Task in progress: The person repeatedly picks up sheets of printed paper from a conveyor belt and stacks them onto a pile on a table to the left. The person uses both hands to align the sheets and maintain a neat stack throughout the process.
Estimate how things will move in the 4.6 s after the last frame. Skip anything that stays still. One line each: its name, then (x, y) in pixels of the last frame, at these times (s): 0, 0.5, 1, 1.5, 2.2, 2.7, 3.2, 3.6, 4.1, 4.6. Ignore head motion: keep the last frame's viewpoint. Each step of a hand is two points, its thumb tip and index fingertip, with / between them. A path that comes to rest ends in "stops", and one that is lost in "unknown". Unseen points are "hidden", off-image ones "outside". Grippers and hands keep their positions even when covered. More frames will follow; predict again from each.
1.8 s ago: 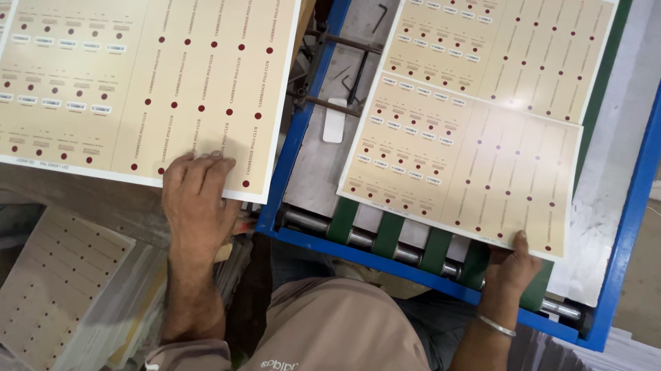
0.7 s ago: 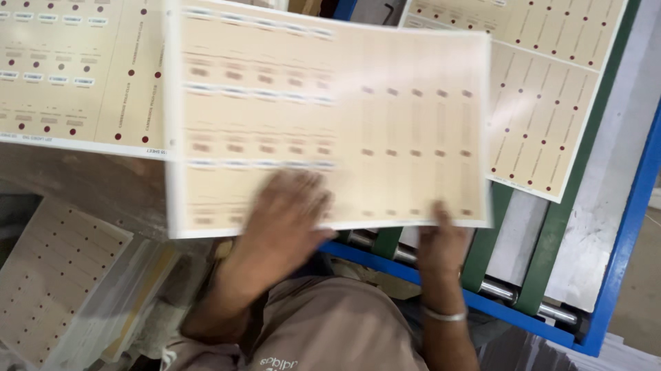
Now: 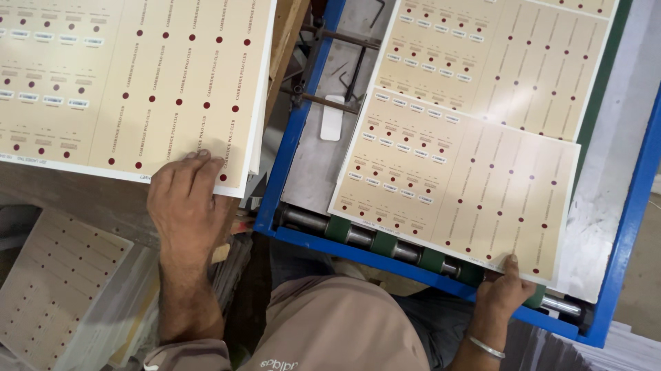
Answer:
cream printed label sheet: (454, 185) (455, 163) (470, 129) (470, 129) (470, 129) hidden hidden hidden hidden hidden
cream printed label sheet: (114, 77) (98, 81) (98, 84) (196, 144) (454, 139) (468, 155) (464, 130) (477, 90) stops
cream printed label sheet: hidden hidden hidden (11, 74) (11, 74) (115, 70) (109, 76) (105, 72) (260, 118) (481, 149)
cream printed label sheet: hidden hidden hidden hidden hidden hidden hidden hidden (55, 71) (108, 66)
left hand: (223, 179)/(217, 161) (216, 179)/(217, 161) (223, 190)/(213, 162) (333, 229)/(336, 208) (248, 190)/(222, 148) (226, 177)/(223, 153) (222, 182)/(223, 155) (189, 176)/(186, 145) (361, 239)/(364, 202) (229, 179)/(217, 138)
right hand: (512, 257)/(522, 248) (511, 225)/(518, 216) (464, 228)/(456, 219) (380, 244)/(365, 213) (538, 232)/(549, 233) (545, 245)/(548, 239) (541, 214)/(540, 202) (467, 211)/(459, 204) (379, 211)/(375, 195) (532, 227)/(542, 228)

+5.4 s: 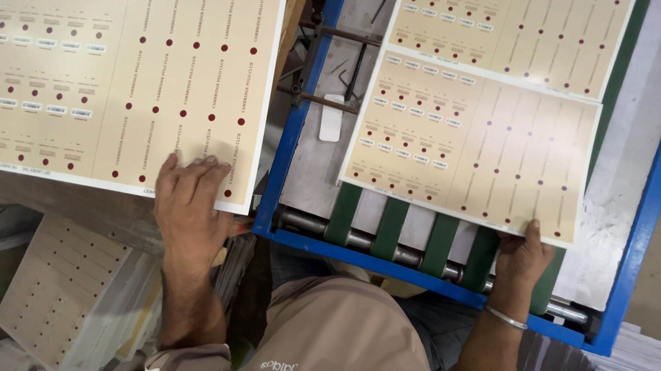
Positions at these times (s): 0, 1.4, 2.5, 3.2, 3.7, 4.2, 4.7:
cream printed label sheet: (470, 144) (499, 38) hidden hidden hidden hidden hidden
cream printed label sheet: (116, 88) (494, 154) (532, 88) (532, 88) (532, 88) (532, 88) hidden
cream printed label sheet: hidden (100, 73) (107, 83) (235, 141) (508, 168) (495, 171) (486, 135)
cream printed label sheet: hidden hidden hidden (2, 86) (2, 86) (101, 70) (107, 81)
left hand: (219, 202)/(225, 167) (232, 183)/(214, 151) (214, 195)/(211, 153) (349, 242)/(359, 214) (248, 170)/(245, 147) (251, 161)/(218, 131) (240, 159)/(224, 140)
right hand: (534, 220)/(537, 209) (551, 233)/(565, 232) (462, 222)/(453, 213) (378, 216)/(372, 191) (579, 237)/(590, 239) (569, 247)/(584, 253) (568, 205)/(577, 197)

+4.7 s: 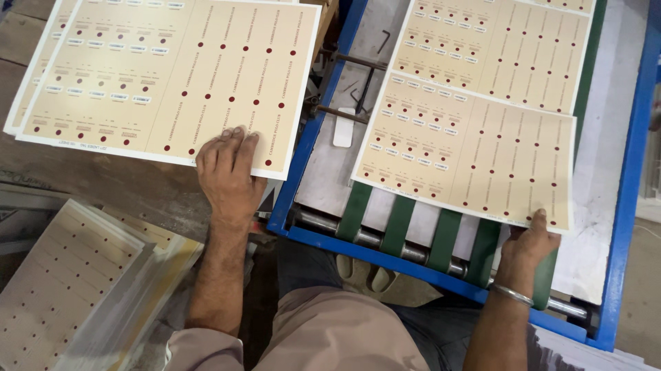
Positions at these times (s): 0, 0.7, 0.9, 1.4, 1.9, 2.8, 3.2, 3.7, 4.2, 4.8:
cream printed label sheet: (465, 149) (482, 130) (482, 130) (482, 130) (482, 130) hidden hidden hidden hidden hidden
cream printed label sheet: (174, 80) (190, 92) (287, 131) (471, 161) (465, 164) (475, 140) (475, 140) (475, 140) (475, 140) hidden
cream printed label sheet: hidden (136, 77) (136, 77) (136, 77) (168, 69) (219, 132) (401, 144) (466, 189) (466, 177) (462, 150)
cream printed label sheet: hidden hidden hidden hidden hidden (63, 72) (63, 72) (168, 71) (172, 82) (180, 81)
left hand: (264, 152)/(254, 133) (251, 167)/(258, 137) (359, 223)/(368, 191) (254, 159)/(247, 132) (246, 160)/(248, 137) (320, 192)/(325, 181) (304, 188)/(289, 147) (251, 157)/(249, 136) (234, 160)/(247, 138) (245, 158)/(248, 130)
right hand: (541, 210)/(548, 204) (434, 215)/(426, 201) (386, 215)/(384, 193) (536, 219)/(548, 215) (529, 226)/(535, 220) (399, 225)/(393, 198) (484, 206)/(501, 194) (527, 249)/(537, 246) (524, 233)/(525, 227) (465, 219)/(461, 208)

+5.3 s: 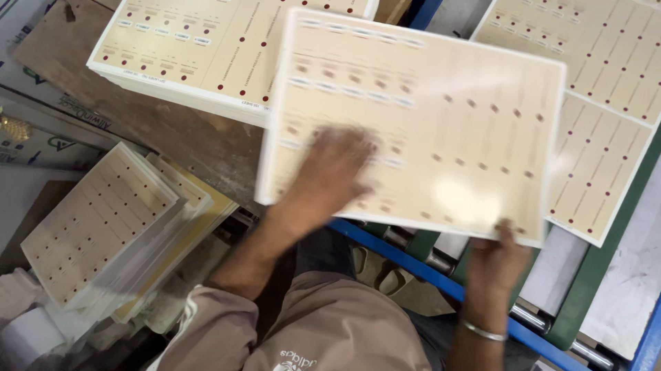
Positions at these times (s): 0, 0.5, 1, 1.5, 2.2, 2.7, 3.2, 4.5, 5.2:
cream printed label sheet: (413, 124) (532, 200) (537, 195) (559, 163) (559, 163) (559, 163) hidden hidden hidden
cream printed label sheet: (212, 46) (243, 48) (241, 45) (237, 45) (355, 125) (525, 205) (504, 208) (576, 164) (576, 164)
cream printed label sheet: hidden hidden hidden hidden (237, 50) (237, 50) (237, 50) (393, 117) (507, 211)
cream printed label sheet: hidden hidden hidden hidden hidden hidden hidden (202, 42) (258, 45)
left hand: (371, 193)/(372, 144) (296, 134)/(304, 115) (288, 132)/(299, 119) (288, 146)/(297, 122) (415, 242)/(427, 214) (416, 324)/(443, 292) (441, 341)/(468, 296) (421, 233)/(422, 208) (312, 138)/(313, 108)
right hand: (510, 219)/(516, 209) (570, 291)/(584, 293) (557, 284)/(563, 278) (545, 263)/(545, 251) (419, 235)/(426, 209) (584, 288)/(612, 303) (556, 287)/(570, 285) (479, 214)/(484, 197) (571, 294)/(583, 293)

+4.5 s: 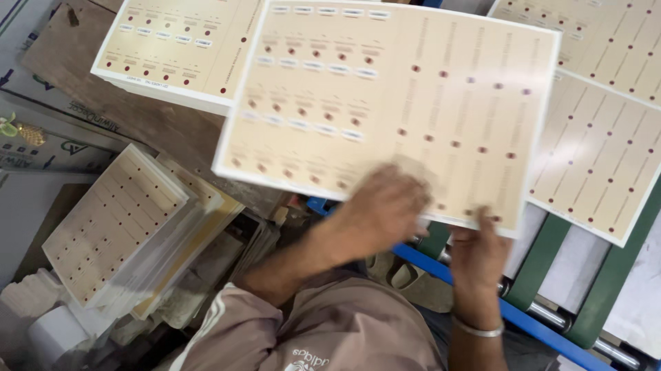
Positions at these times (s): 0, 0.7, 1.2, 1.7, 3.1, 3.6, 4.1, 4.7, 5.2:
cream printed label sheet: (387, 113) (519, 205) (513, 186) (523, 164) (523, 164) hidden hidden hidden hidden
cream printed label sheet: (191, 46) (249, 45) (250, 51) (249, 49) (509, 200) (514, 178) (603, 44) stops
cream printed label sheet: hidden hidden hidden hidden (249, 43) (256, 49) (273, 43) (484, 147) (516, 201)
cream printed label sheet: hidden hidden hidden hidden hidden hidden (143, 16) (143, 16) (245, 41)
left hand: (421, 231)/(421, 206) (308, 136)/(307, 106) (306, 132)/(303, 113) (281, 133)/(294, 109) (307, 133)/(297, 105) (305, 134)/(303, 111) (305, 141)/(315, 108) (329, 151)/(313, 104) (289, 132)/(305, 111)
right hand: (484, 210)/(490, 192) (589, 290)/(603, 290) (590, 273)/(593, 264) (517, 259)/(509, 250) (562, 288)/(579, 287) (561, 264)/(560, 251) (478, 234)/(474, 220) (555, 245)/(572, 239) (571, 289)/(584, 290)

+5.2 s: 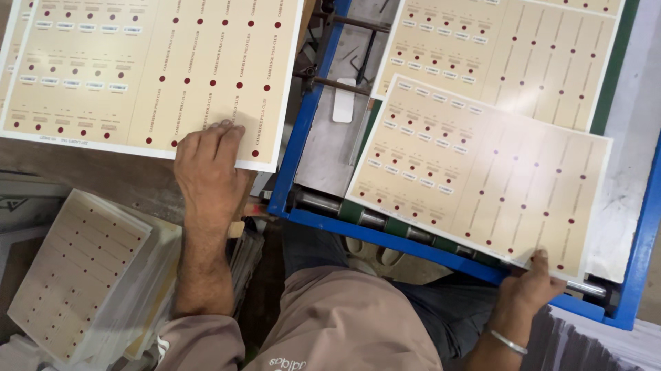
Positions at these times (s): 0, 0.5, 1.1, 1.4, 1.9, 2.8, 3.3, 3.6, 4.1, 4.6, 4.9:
cream printed label sheet: (477, 177) (465, 167) (470, 123) (470, 123) (470, 123) hidden hidden hidden hidden hidden hidden
cream printed label sheet: (145, 70) (145, 72) (135, 71) (203, 84) (436, 134) (459, 159) (476, 115) stops
cream printed label sheet: hidden hidden hidden (16, 65) (16, 65) (142, 70) (142, 66) (234, 110) (193, 84) (197, 97) (159, 71)
cream printed label sheet: hidden hidden hidden hidden hidden hidden hidden (251, 7) (341, 140) (354, 144) (390, 140)
left hand: (229, 154)/(239, 130) (247, 152)/(240, 129) (204, 149)/(195, 120) (266, 174)/(275, 143) (279, 173)/(259, 129) (234, 154)/(240, 132) (224, 147)/(230, 125) (327, 217)/(331, 194) (266, 183)/(272, 160) (275, 184)/(280, 167) (233, 170)/(235, 148)
right hand: (543, 249)/(555, 248) (535, 234)/(549, 230) (448, 223)/(439, 214) (389, 218)/(383, 196) (519, 209)/(537, 196) (522, 228)/(528, 218) (450, 222)/(442, 213) (372, 236)/(367, 209) (464, 195)/(456, 184) (364, 181)/(350, 171) (482, 186)/(485, 176)

